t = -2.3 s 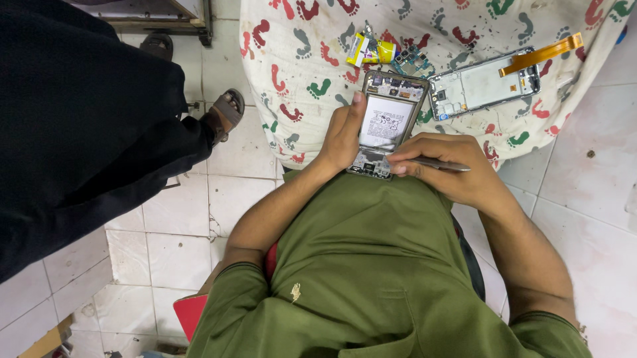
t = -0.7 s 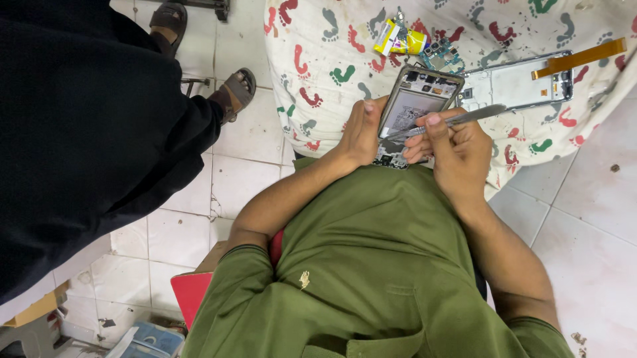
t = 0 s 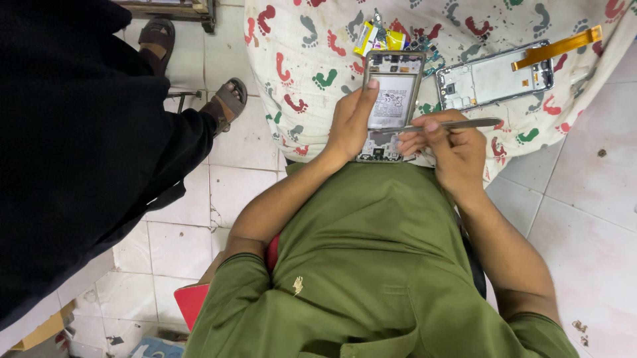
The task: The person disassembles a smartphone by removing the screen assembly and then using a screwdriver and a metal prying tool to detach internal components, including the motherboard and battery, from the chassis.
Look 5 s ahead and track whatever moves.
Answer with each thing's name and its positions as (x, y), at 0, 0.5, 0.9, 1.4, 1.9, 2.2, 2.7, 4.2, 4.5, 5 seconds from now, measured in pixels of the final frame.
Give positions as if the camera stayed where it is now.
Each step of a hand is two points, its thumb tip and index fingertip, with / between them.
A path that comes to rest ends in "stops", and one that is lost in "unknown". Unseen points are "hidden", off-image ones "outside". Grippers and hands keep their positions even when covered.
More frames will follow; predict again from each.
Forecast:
gray phone chassis with battery: (389, 106) (343, 79) (371, 98) (386, 107) (389, 108) (385, 104) (376, 96) (381, 99) (381, 101) (367, 92)
metal scalpel prying tool: (442, 125) (453, 99) (472, 76) (476, 75) (463, 86) (450, 88) (453, 86) (492, 83) (485, 102) (449, 148)
left hand: (364, 82)/(385, 99) (318, 65)/(342, 69) (349, 70)/(377, 80) (370, 79)/(394, 92) (374, 77)/(401, 88) (367, 74)/(400, 80) (358, 69)/(387, 74) (365, 73)/(387, 75) (364, 73)/(388, 76) (328, 69)/(390, 64)
right hand: (428, 111)/(413, 112) (428, 83)/(434, 79) (467, 58)/(451, 61) (466, 56)/(446, 61) (443, 65)/(432, 66) (427, 68)/(420, 68) (444, 71)/(436, 69) (499, 62)/(484, 64) (487, 88)/(472, 90) (445, 157)/(437, 139)

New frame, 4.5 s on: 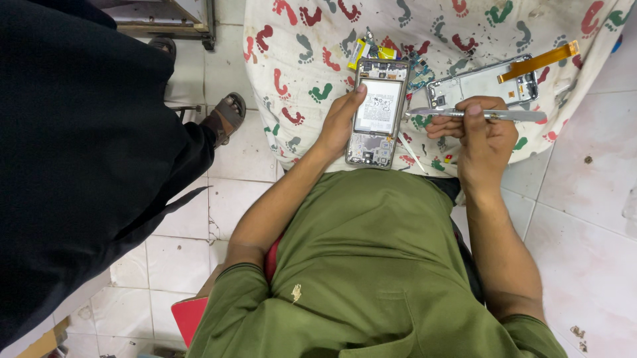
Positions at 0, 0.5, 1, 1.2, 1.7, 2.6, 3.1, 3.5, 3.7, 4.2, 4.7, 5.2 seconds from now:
gray phone chassis with battery: (377, 113) (364, 105) (360, 111) (357, 111) (352, 110) (360, 170) (359, 109) (345, 118) stops
metal scalpel prying tool: (475, 114) (443, 157) (417, 160) (413, 161) (414, 156) (398, 142) (427, 155) (408, 168) (404, 158) (419, 166) stops
left hand: (361, 88)/(383, 91) (327, 83)/(385, 79) (317, 99)/(381, 84) (316, 106)/(379, 92) (310, 109)/(372, 87) (359, 112)/(402, 152) (303, 71)/(376, 59) (290, 82)/(368, 75) (290, 88)/(367, 77) (290, 86)/(362, 91) (288, 87)/(363, 93) (286, 87)/(362, 87)
right hand: (476, 101)/(462, 103) (439, 166)/(431, 149) (411, 159)/(410, 135) (403, 158)/(399, 137) (407, 153)/(401, 132) (406, 173)/(397, 154) (417, 155)/(415, 138) (399, 174)/(401, 149) (397, 170)/(392, 147) (409, 162)/(405, 146) stops

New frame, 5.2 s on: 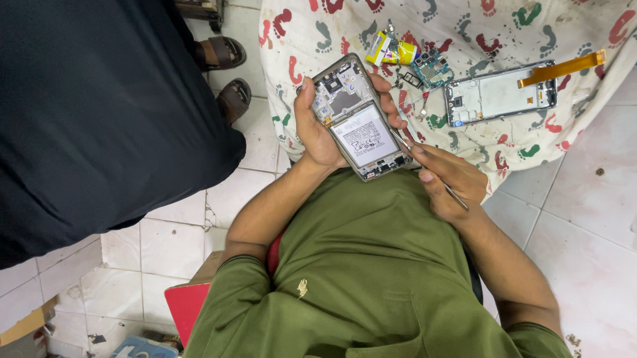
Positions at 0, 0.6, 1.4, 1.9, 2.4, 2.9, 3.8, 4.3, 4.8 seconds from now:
gray phone chassis with battery: (357, 118) (344, 108) (336, 110) (350, 129) (351, 132) (353, 130) (336, 100) (347, 94) (349, 109)
metal scalpel prying tool: (432, 171) (398, 152) (403, 132) (402, 132) (413, 144) (417, 147) hidden hidden hidden
opened black phone with blue circuit board: hidden hidden hidden hidden hidden (118, 49) (118, 49) (118, 49) (198, 48)
left hand: (300, 77)/(381, 83) (294, 57)/(358, 66) (285, 90)/(356, 70) (299, 133)/(379, 101) (302, 132)/(379, 105) (303, 126)/(380, 107) (285, 83)/(343, 59) (345, 52)/(330, 46) (168, 59)/(215, 32)
right hand: (422, 168)/(420, 149) (400, 195)/(413, 137) (405, 143)/(380, 114) (392, 132)/(408, 118) (392, 136)/(398, 136) (392, 137)/(398, 138) (407, 141)/(404, 122) (420, 129)/(424, 106) (252, 41)/outside

